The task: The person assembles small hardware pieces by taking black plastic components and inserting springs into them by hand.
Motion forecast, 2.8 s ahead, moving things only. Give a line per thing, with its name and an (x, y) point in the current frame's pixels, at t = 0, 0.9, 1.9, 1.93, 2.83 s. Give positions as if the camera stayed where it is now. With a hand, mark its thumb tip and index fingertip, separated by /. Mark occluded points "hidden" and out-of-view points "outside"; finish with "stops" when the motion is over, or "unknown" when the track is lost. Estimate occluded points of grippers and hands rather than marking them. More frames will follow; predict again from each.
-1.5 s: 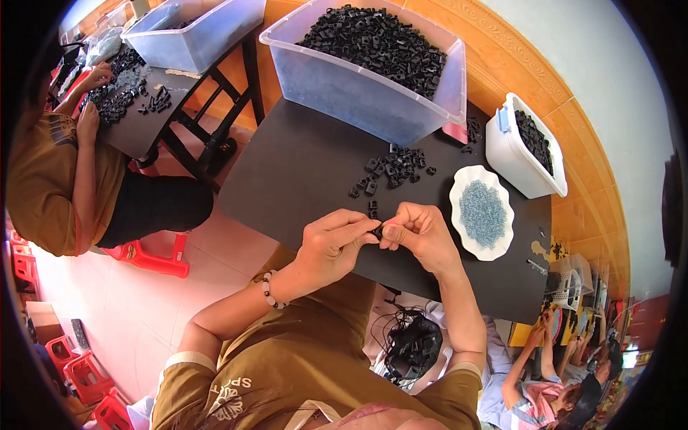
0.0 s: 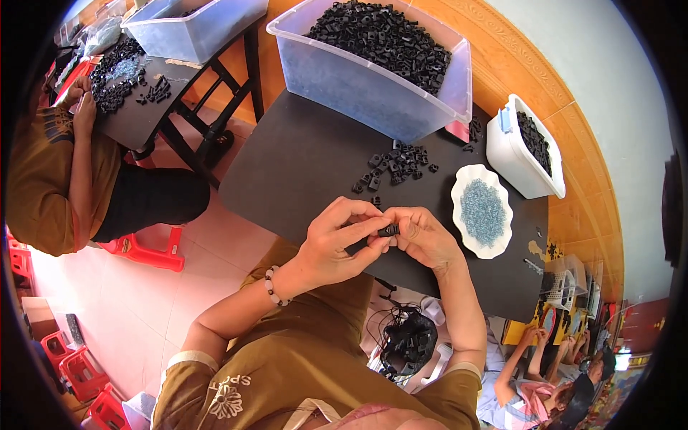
left hand: (379, 236)/(388, 220) (380, 230)/(384, 212) (376, 219)/(382, 207) (376, 220)/(382, 208) (373, 222)/(379, 199)
right hand: (407, 219)/(371, 228) (415, 197)/(393, 208) (497, 138)/(501, 131) (482, 144)/(485, 136) (373, 214)/(379, 209)

